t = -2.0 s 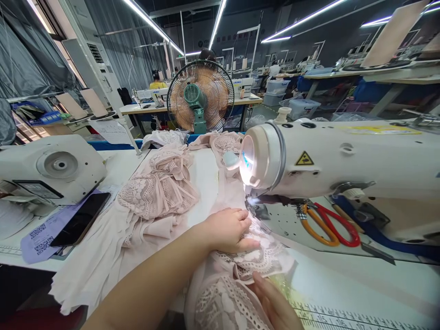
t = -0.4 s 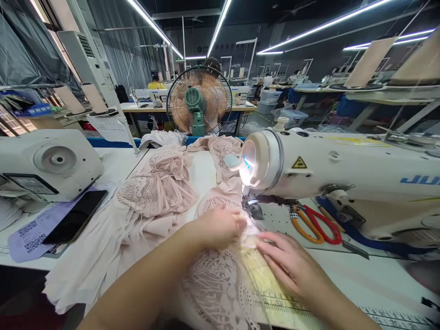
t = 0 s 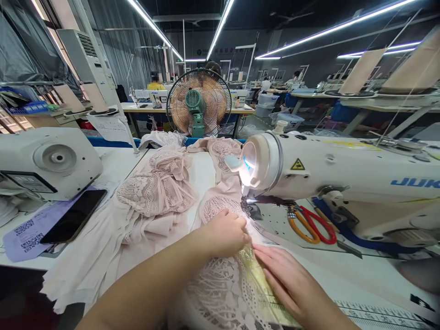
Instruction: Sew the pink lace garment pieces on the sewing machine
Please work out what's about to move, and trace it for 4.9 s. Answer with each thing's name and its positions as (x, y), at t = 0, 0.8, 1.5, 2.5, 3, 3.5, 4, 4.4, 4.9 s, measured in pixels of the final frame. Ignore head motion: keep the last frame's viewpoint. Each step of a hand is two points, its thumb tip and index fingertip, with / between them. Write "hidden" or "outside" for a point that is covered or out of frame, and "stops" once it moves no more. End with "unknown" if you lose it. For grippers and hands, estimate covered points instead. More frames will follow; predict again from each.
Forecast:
pink lace bra piece: (221, 238) (220, 234) (218, 228) (220, 225) (225, 228) (226, 229) (228, 229) (224, 224) (224, 225)
left hand: (242, 245)/(244, 244) (238, 223)/(234, 226) (234, 216)/(239, 218) (240, 227)/(236, 227) (229, 215)/(236, 208) (240, 220)/(236, 225) (244, 237)/(233, 227) (241, 243)/(240, 239) (243, 245)/(242, 226)
right hand: (267, 272)/(249, 252) (251, 241)/(240, 226) (253, 239)/(244, 228) (263, 235)/(256, 226) (245, 248)/(249, 269) (246, 253)/(251, 275) (244, 253)/(257, 276) (257, 256)/(244, 247) (255, 262)/(241, 251)

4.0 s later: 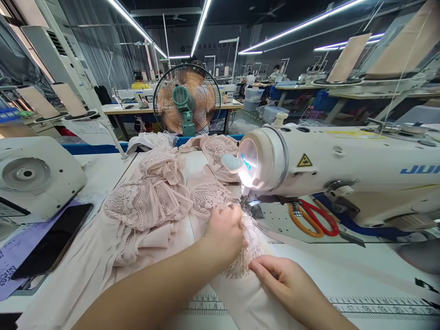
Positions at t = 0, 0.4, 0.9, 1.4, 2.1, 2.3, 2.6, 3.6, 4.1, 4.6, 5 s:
pink lace bra piece: (230, 234) (226, 229) (226, 230) (226, 229) (226, 233) (226, 235) (227, 235) (229, 232) (229, 232) (226, 227) (225, 211)
left hand: (247, 241)/(235, 231) (246, 249)/(244, 243) (247, 249)/(244, 228) (251, 255)/(247, 252) (230, 212)/(230, 211) (227, 221)/(232, 223) (227, 243)/(236, 227) (234, 227)/(236, 221) (234, 222)/(235, 217) (225, 210)/(232, 206) (242, 243)/(231, 223)
right hand: (251, 260)/(267, 285) (264, 262)/(250, 252) (263, 269)/(247, 256) (265, 274)/(252, 271) (259, 265)/(246, 254) (259, 263)/(247, 250) (260, 263)/(248, 247) (261, 248)/(248, 237) (259, 243)/(248, 233) (256, 239)/(248, 229) (257, 235)/(247, 223)

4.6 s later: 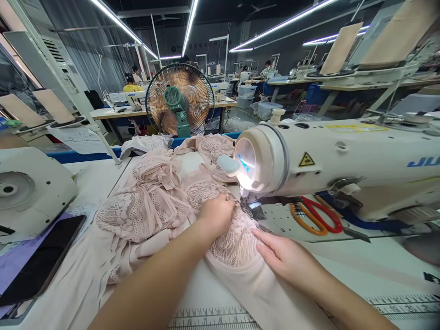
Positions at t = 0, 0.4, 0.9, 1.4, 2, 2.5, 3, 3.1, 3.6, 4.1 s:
pink lace bra piece: (227, 231) (225, 215) (227, 214) (224, 202) (224, 192) (221, 192) (218, 184) (216, 182) stops
left hand: (224, 213)/(231, 208) (244, 250)/(232, 228) (231, 256)/(223, 211) (220, 226)/(220, 193) (215, 208)/(215, 183) (271, 293)/(264, 275) (256, 281)/(257, 253) (253, 273)/(255, 248) (235, 241)/(247, 230) (235, 234)/(249, 231)
right hand: (259, 243)/(249, 231) (259, 239)/(248, 226) (267, 245)/(251, 238) (271, 251)/(250, 218) (269, 250)/(252, 229) unknown

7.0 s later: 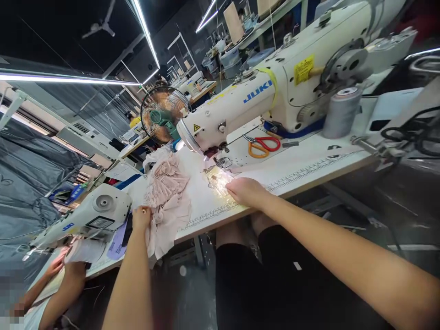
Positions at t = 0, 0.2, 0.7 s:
right hand: (228, 193)/(233, 194) (237, 194)/(240, 194) (236, 193)/(243, 199)

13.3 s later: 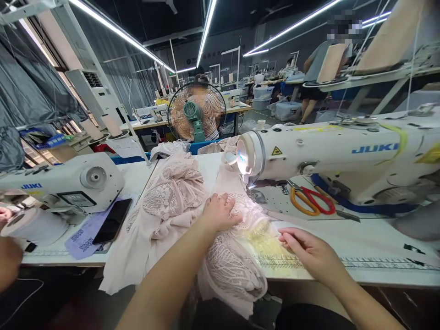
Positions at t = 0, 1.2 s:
pink lace bra piece: (232, 234) (243, 237)
long pale pink elastic strip: (285, 227) (316, 214)
left hand: (245, 219)/(233, 200) (222, 222)/(220, 209)
right hand: (283, 234)/(278, 235) (331, 209)/(319, 210)

